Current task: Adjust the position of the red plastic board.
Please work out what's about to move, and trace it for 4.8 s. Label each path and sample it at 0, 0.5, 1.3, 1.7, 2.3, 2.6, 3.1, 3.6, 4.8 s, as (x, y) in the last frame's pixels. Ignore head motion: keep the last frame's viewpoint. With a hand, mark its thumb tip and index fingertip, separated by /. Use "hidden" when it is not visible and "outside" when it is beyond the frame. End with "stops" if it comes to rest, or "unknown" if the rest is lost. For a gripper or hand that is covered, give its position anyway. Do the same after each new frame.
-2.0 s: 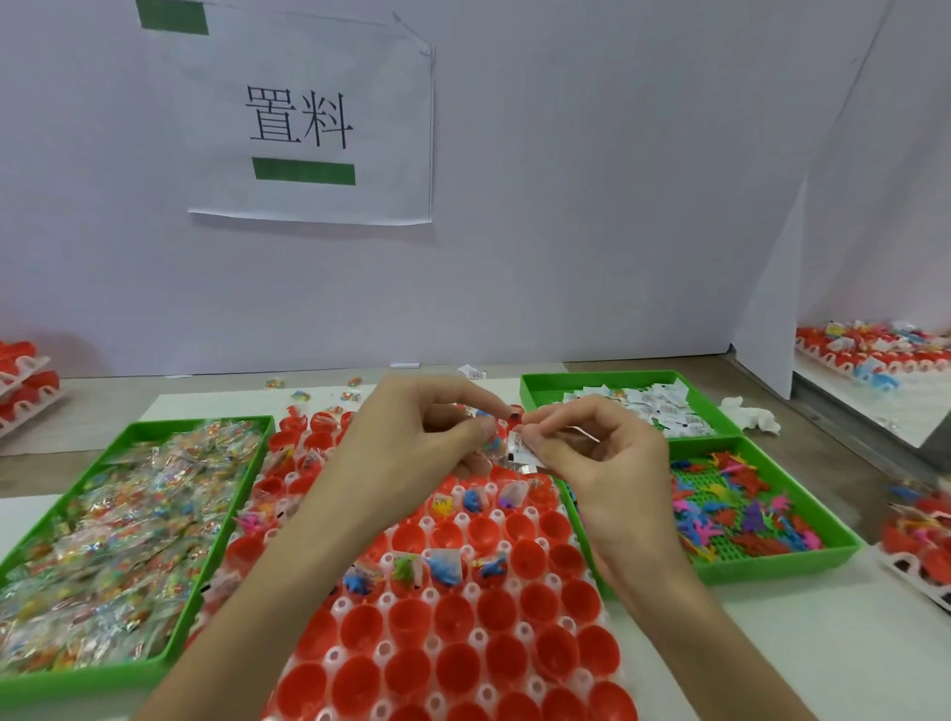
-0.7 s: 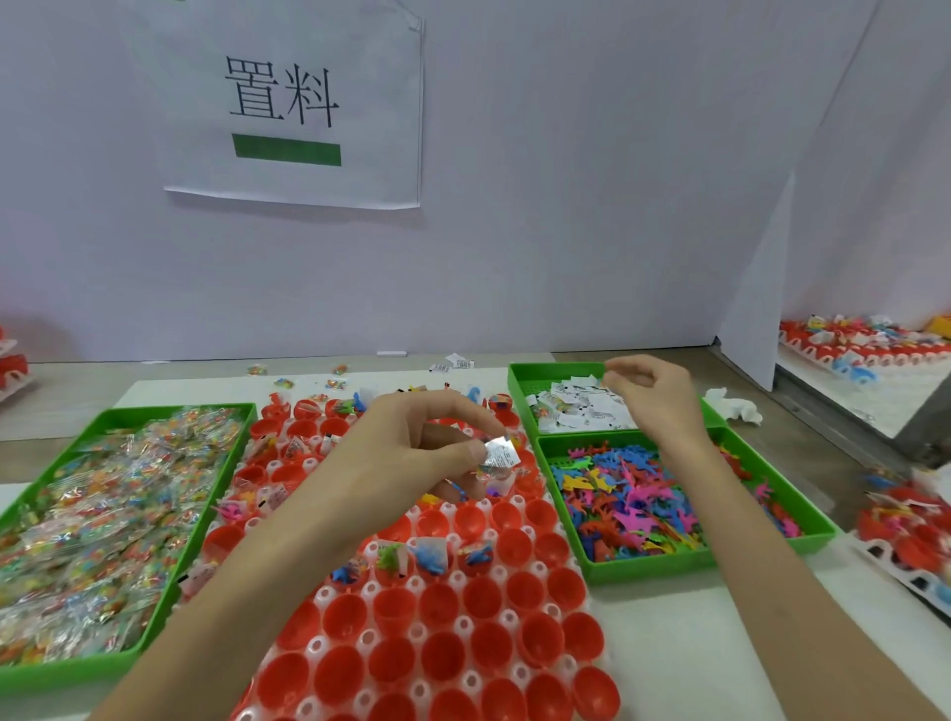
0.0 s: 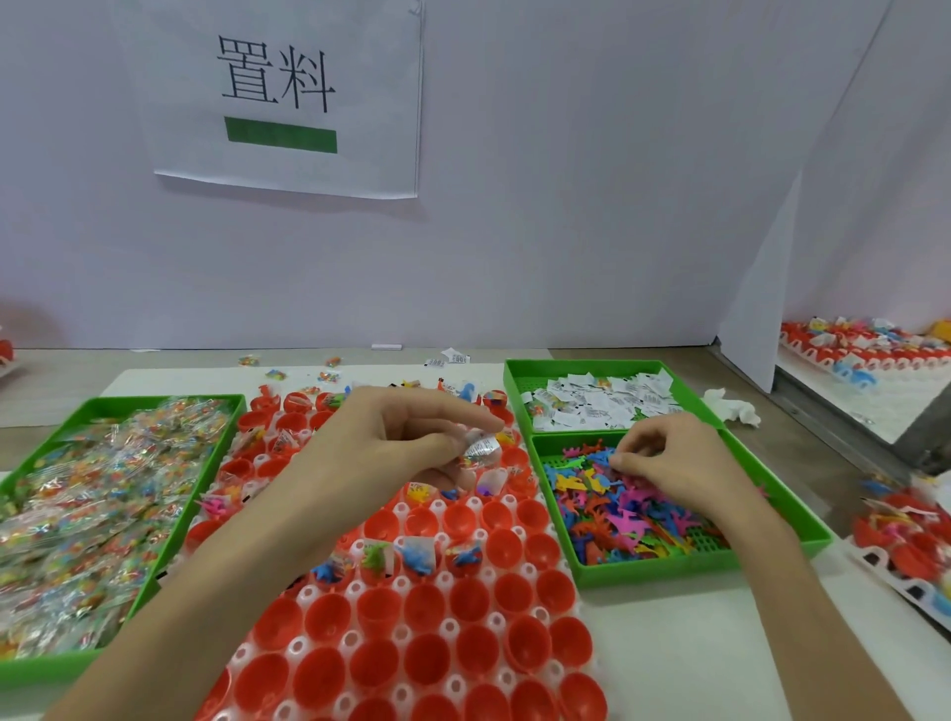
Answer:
pink toy dinosaur: hidden (621, 425) (537, 430) (504, 436) (503, 445) (493, 434) (497, 440) (527, 504) (502, 544)
small white printed packet: (481, 444) (490, 452) (493, 452) (511, 440) (492, 438) (500, 440) (508, 466) (515, 491) (493, 547)
left hand: (458, 437)/(503, 426) (466, 443)/(506, 420) (469, 447)/(499, 410) (485, 438)/(507, 412) (487, 430)/(513, 415) (494, 437)/(503, 413) (493, 452)/(491, 437) (497, 508)/(506, 445) (471, 486)/(505, 463)
right hand: (610, 460)/(612, 463) (619, 397)/(617, 387) (537, 406)/(533, 391) (514, 412)/(507, 402) (527, 421)/(513, 425) (507, 421)/(497, 399) (499, 438)/(499, 431) (523, 494)/(520, 485) (493, 553)/(499, 542)

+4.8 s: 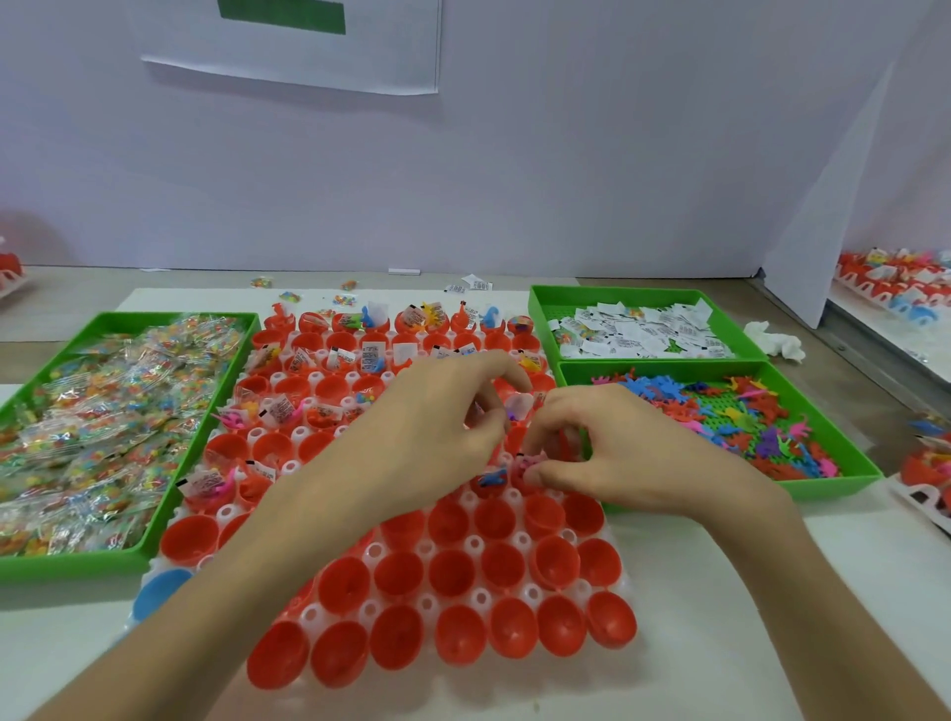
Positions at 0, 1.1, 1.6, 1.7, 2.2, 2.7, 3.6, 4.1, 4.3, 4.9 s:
small white paper packet: hidden hidden hidden hidden (620, 299) (517, 353) (503, 350) (496, 343) (498, 343) (501, 364)
clear candy packet: hidden hidden hidden hidden (296, 256) (493, 353) hidden hidden hidden hidden
right hand: (519, 476)/(525, 466) (655, 325)/(645, 332) (629, 353)/(633, 353) (632, 353)/(625, 356) (616, 292)/(616, 280) (522, 344)/(514, 330) (662, 311)/(655, 322) (615, 407)/(613, 394) (615, 404)/(616, 403) (661, 332)/(660, 312)

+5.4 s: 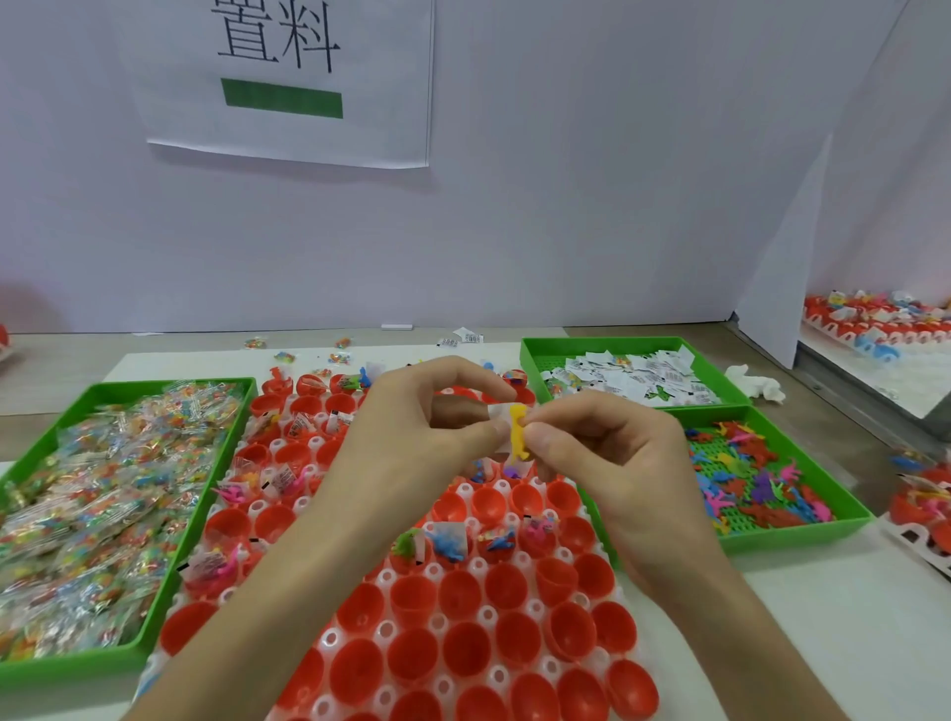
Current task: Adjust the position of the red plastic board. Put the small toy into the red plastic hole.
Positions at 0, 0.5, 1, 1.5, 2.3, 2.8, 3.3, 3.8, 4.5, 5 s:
yellow toy dinosaur: (519, 431) (527, 414) (535, 403) (546, 448) (583, 498) (584, 503) (580, 511) (579, 526) hidden hidden
small white paper packet: (504, 424) (515, 415) (524, 405) (532, 451) (575, 507) (577, 511) (575, 517) (583, 518) hidden hidden
left hand: (514, 423)/(518, 401) (524, 406)/(522, 394) (543, 428)/(536, 404) (530, 470)/(528, 427) (587, 557)/(570, 477) (585, 569)/(573, 482) (578, 574)/(574, 476) (578, 575)/(576, 488) (581, 568)/(568, 500) (579, 561)/(573, 491)
right hand: (523, 437)/(522, 428) (535, 415)/(536, 410) (544, 412)/(541, 387) (525, 466)/(526, 460) (567, 515)/(582, 524) (566, 517)/(583, 529) (565, 524)/(587, 533) (573, 525)/(576, 534) (565, 528)/(572, 538) (580, 515)/(573, 509)

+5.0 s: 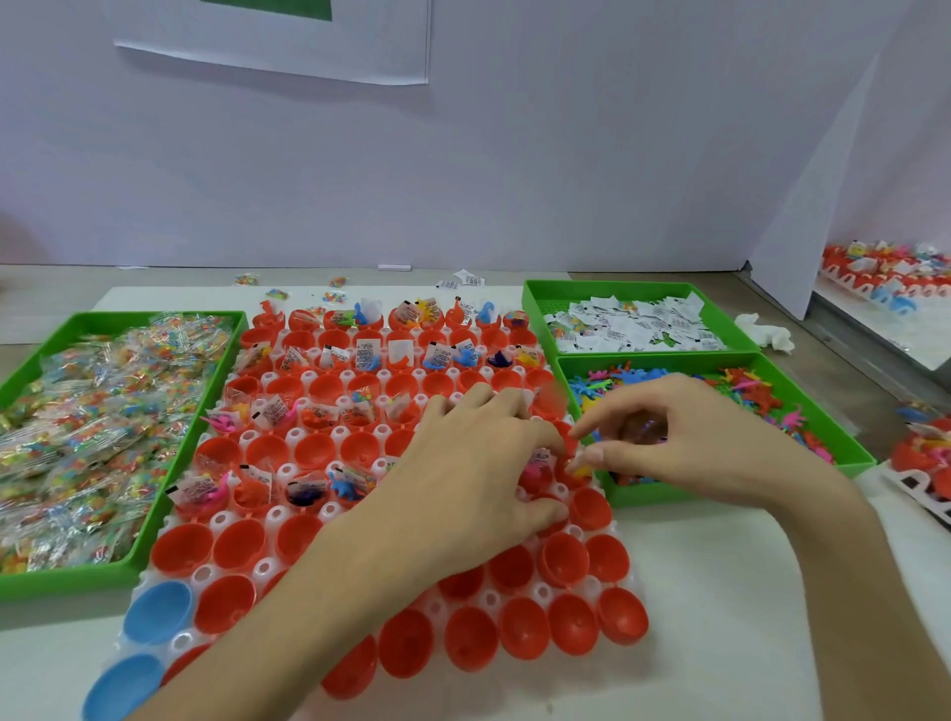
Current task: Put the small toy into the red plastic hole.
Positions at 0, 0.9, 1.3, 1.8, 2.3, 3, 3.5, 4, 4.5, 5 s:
clear candy packet: hidden hidden hidden hidden hidden hidden hidden (131, 320) (466, 353) (507, 358)
small white paper packet: hidden hidden hidden hidden hidden hidden hidden (624, 326) (525, 351) (512, 366)
left hand: (575, 495)/(572, 429) (351, 292)/(353, 288) (363, 289)/(366, 284) (356, 286)/(359, 283) (346, 280)/(349, 280) (141, 388)/(130, 374) (146, 370)/(135, 365) (128, 315)/(120, 323) (453, 338)/(463, 346) (519, 356)/(517, 367)
right hand: (578, 451)/(571, 445) (578, 484)/(567, 469) (571, 468)/(562, 466) (570, 463)/(568, 454) (571, 465)/(560, 446) (639, 345)/(628, 344) (610, 334)/(604, 328) (612, 327)/(618, 317) (532, 360)/(534, 349) (501, 377)/(510, 356)

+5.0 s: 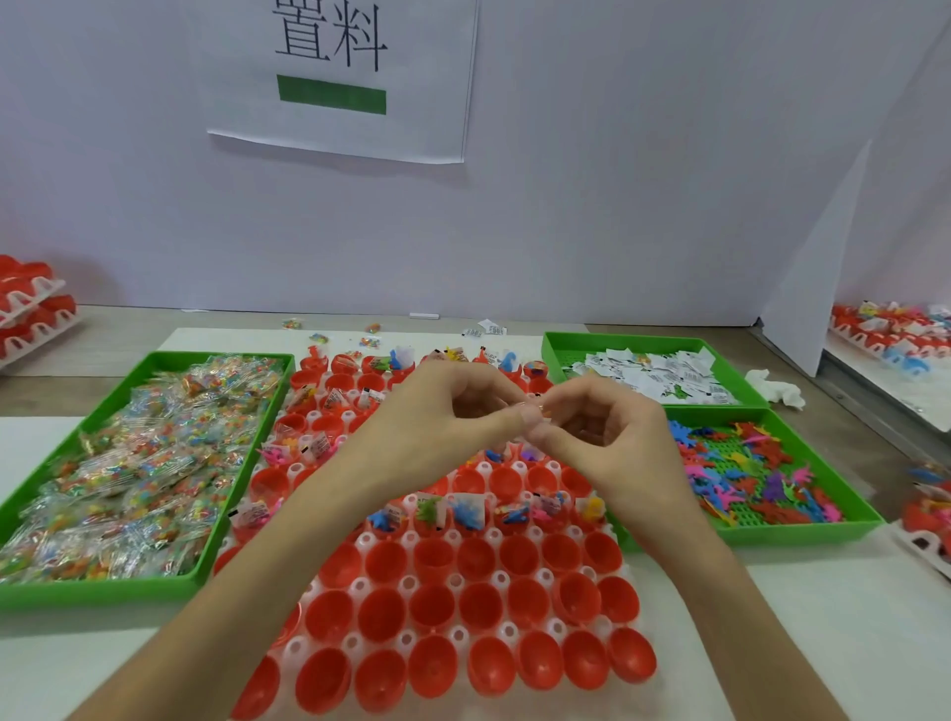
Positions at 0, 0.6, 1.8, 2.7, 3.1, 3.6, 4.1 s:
small white paper packet: (533, 416) (522, 425) (522, 423) (520, 426) (466, 459) (270, 540) hidden
red toy dinosaur: hidden hidden (558, 428) (526, 421) (468, 458) (266, 538) (212, 627)
left hand: (540, 408)/(538, 417) (514, 411)/(518, 420) (513, 409)/(516, 424) (524, 423)/(525, 421) (449, 463)/(454, 444) (209, 547)/(213, 539) (147, 557)/(176, 557)
right hand: (524, 426)/(532, 407) (631, 437)/(631, 433) (564, 428)/(570, 421) (524, 430)/(526, 410) (477, 467)/(477, 454) (263, 532)/(252, 534) (190, 616)/(177, 625)

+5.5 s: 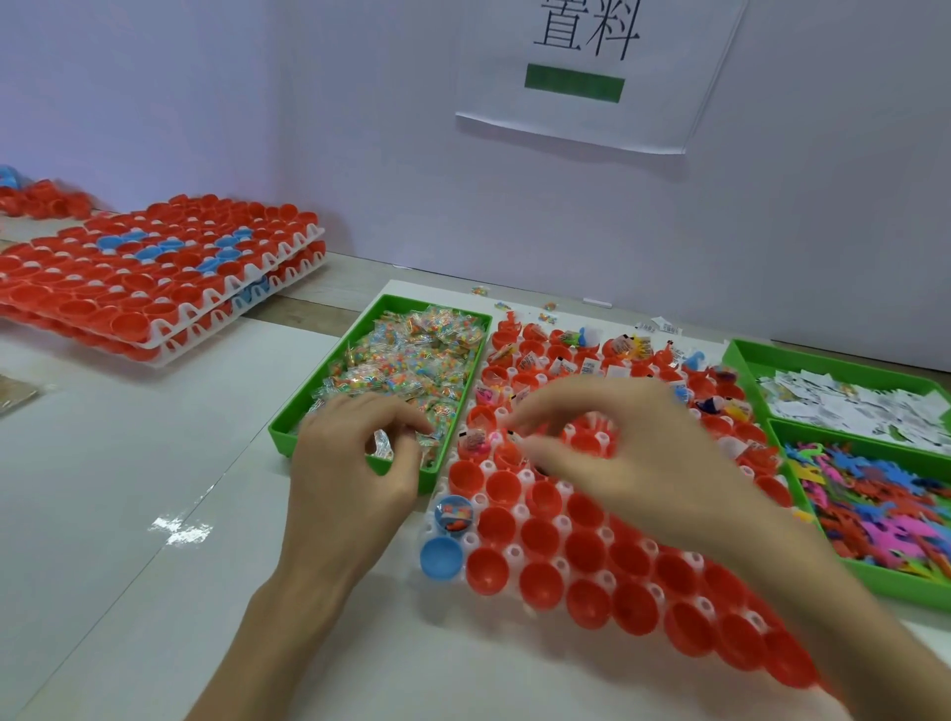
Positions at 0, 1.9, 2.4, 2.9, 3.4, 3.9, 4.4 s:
small white paper packet: hidden hidden hidden (901, 392) (776, 376) (628, 438) (620, 431)
clear candy packet: hidden hidden hidden (489, 371) (583, 381) (625, 409) (628, 409)
left hand: (404, 434)/(429, 435) (425, 380)/(402, 357) (473, 383)/(461, 359) (479, 369)/(485, 362) (565, 386)/(581, 379) (635, 413)/(602, 423) (636, 436)/(606, 413)
right hand: (522, 445)/(502, 428) (849, 420)/(861, 420) (861, 413)/(871, 427) (891, 393)/(895, 371) (780, 359)/(793, 347) (636, 425)/(653, 410) (674, 415)/(677, 400)

